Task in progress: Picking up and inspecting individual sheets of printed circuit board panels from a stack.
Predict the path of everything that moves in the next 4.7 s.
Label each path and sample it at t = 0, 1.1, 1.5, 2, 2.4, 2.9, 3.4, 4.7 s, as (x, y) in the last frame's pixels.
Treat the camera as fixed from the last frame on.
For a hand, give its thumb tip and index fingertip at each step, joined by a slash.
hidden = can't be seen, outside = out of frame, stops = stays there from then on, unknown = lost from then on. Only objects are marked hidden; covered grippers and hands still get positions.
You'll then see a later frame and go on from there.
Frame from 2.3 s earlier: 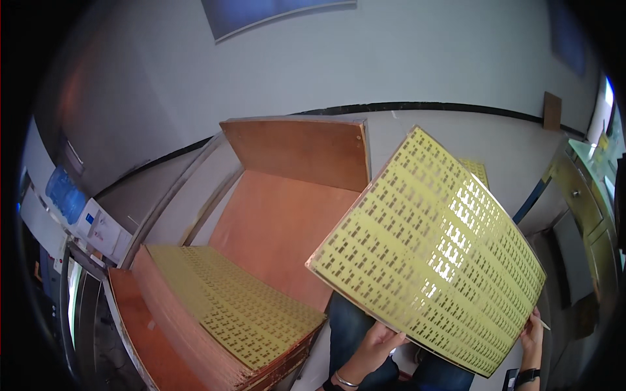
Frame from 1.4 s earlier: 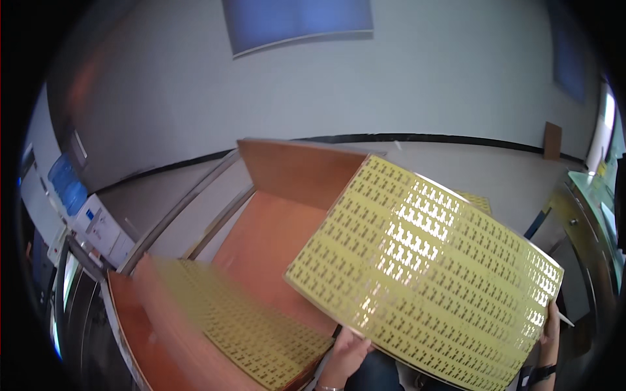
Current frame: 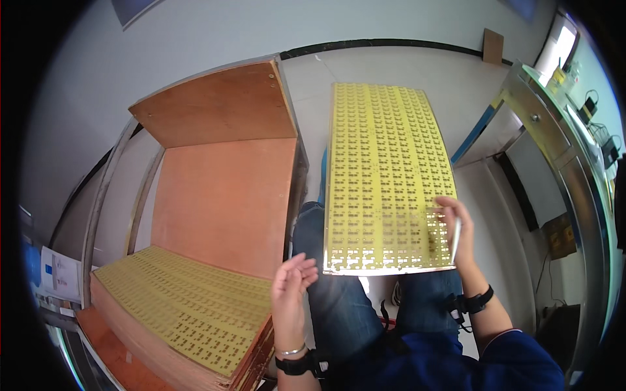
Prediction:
yellow circuit board panel: (388, 176) (404, 183) (416, 189) (415, 175) (426, 169) (438, 143) (447, 169) (456, 178)
left hand: (303, 272)/(314, 262) (319, 230)/(329, 228) (332, 239)/(333, 232) (321, 252)/(317, 237) (309, 263)/(312, 255) (336, 280)/(336, 259) (276, 291)/(283, 275) (286, 274)/(292, 261)
right hand: (443, 210)/(436, 203) (479, 234)/(476, 221) (485, 239)/(482, 222) (494, 242)/(489, 223) (493, 232)/(478, 217) (483, 247)/(468, 225) (545, 220)/(539, 197) (544, 232)/(538, 212)

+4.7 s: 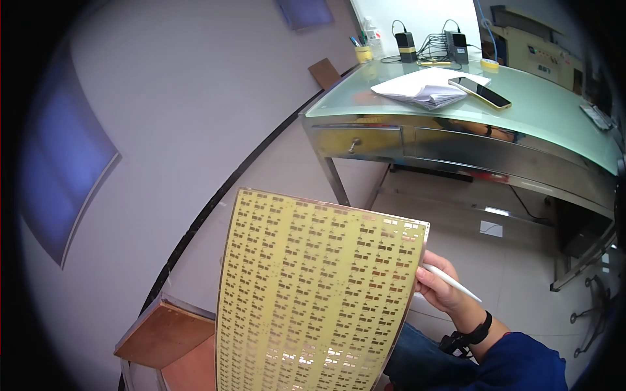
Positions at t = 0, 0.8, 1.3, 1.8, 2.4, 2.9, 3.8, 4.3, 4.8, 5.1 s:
yellow circuit board panel: (308, 298) (315, 311) (359, 365) (306, 369) (244, 322) (246, 344) (247, 350) (242, 351) (264, 343) (279, 346)
left hand: outside outside outside outside outside/(275, 381) outside outside outside outside outside
right hand: (421, 269)/(402, 253) (442, 234)/(432, 233) (441, 207)/(422, 217) (421, 243)/(401, 246) (348, 294)/(334, 285) (370, 272)/(355, 271) (360, 304)/(344, 302) (346, 332)/(338, 327) (356, 329)/(347, 331) (352, 326)/(342, 325)

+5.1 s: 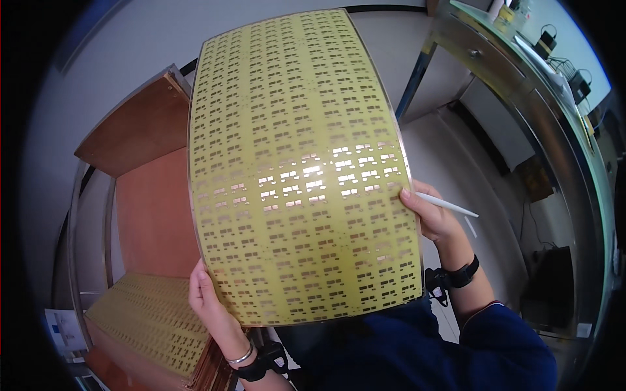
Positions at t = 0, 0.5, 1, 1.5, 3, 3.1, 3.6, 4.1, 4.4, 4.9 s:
yellow circuit board panel: (301, 171) (309, 145) (338, 124) (376, 131) (353, 213) (344, 209) (350, 202) (334, 199) (325, 197) (309, 196)
left hand: (200, 271)/(208, 256) (177, 293)/(186, 261) (216, 274)/(219, 254) (218, 282)/(218, 263) (175, 257)/(184, 231) (181, 262)/(190, 235) (203, 319)/(213, 284) (234, 306)/(220, 288) (235, 305)/(225, 283) (247, 313)/(240, 282)
right hand: (403, 193)/(381, 187) (422, 183)/(398, 164) (461, 164)/(448, 139) (511, 184)/(503, 152) (500, 159)/(480, 147) (482, 160)/(463, 150) (475, 147)/(455, 131) (468, 159)/(446, 143) (478, 172)/(455, 152) (475, 176)/(464, 168)

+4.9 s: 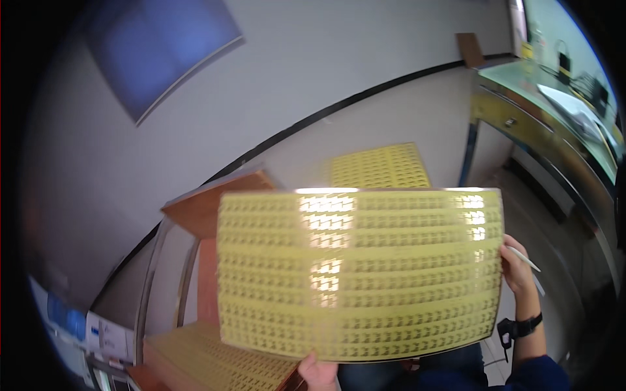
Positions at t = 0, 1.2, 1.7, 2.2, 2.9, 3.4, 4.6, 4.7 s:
yellow circuit board panel: (360, 274) (275, 261) (245, 333) (232, 357) stops
yellow circuit board panel: (379, 168) (379, 168) (379, 168) (379, 168) (391, 235) (389, 238) (372, 241) (376, 239)
left hand: (304, 352)/(303, 331) (254, 333)/(240, 324) (358, 347)/(370, 333) (327, 329)/(337, 322) (338, 312)/(343, 315) (341, 316)/(343, 320) (321, 336)/(316, 320) (321, 335)/(316, 318)
right hand: (501, 245)/(492, 238) (406, 230)/(390, 223) (288, 345)/(286, 339) (398, 261)/(392, 253) (472, 259)/(468, 252) (464, 262)/(462, 255) (467, 232)/(455, 228) (475, 228)/(463, 223)

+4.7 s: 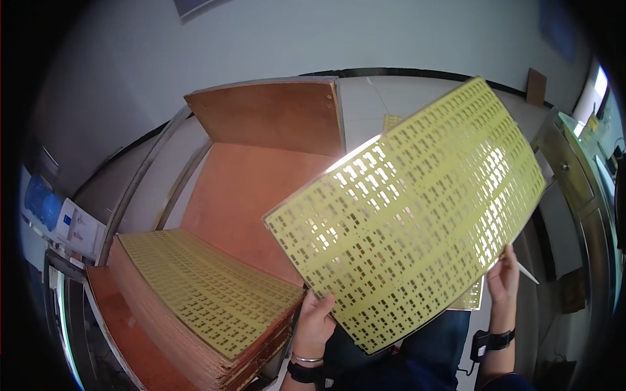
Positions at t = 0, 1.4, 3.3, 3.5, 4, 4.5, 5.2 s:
yellow circuit board panel: (416, 213) (481, 224) (429, 262) (423, 207) (400, 186) (404, 191) (400, 196)
left hand: (330, 295)/(327, 273) (282, 283)/(300, 276) (280, 238)/(303, 220) (325, 255)/(351, 230) (379, 284)/(377, 261) (330, 282)/(336, 260) (313, 288)/(302, 257)
right hand: (508, 247)/(499, 237) (560, 289)/(559, 263) (551, 263)/(541, 250) (532, 247)/(522, 235) (502, 243)/(491, 231) (515, 246)/(501, 231) (498, 256)/(481, 246)

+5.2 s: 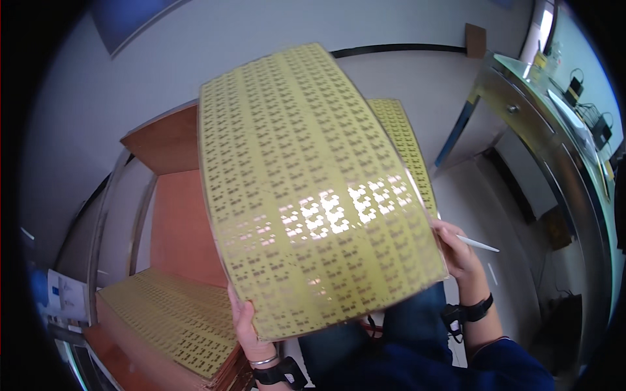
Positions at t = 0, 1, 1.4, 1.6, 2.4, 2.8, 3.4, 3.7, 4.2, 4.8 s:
yellow circuit board panel: (313, 191) (348, 141) (356, 180) (368, 192) (361, 218) (362, 216) (328, 211) (227, 214) (186, 327) (186, 327)
yellow circuit board panel: (401, 142) (401, 142) (401, 142) (401, 142) (401, 142) (401, 142) (401, 142) (401, 142) (401, 142) (409, 196)
left hand: (249, 300)/(238, 272) (320, 289)/(311, 261) (235, 293)/(241, 271) (223, 293)/(230, 273) (226, 257)/(235, 238) (237, 237)/(251, 219) (220, 315)/(223, 293) (291, 348)/(294, 319) (394, 390)/(417, 377) (313, 288)/(318, 276)
right hand: (445, 228)/(424, 220) (442, 208)/(427, 183) (529, 206)/(519, 184) (525, 210)/(512, 192) (493, 244)/(478, 235) (486, 255)/(474, 252) (471, 188)/(449, 185) (320, 217)/(330, 230) (285, 330)/(264, 315) (486, 235)/(484, 223)

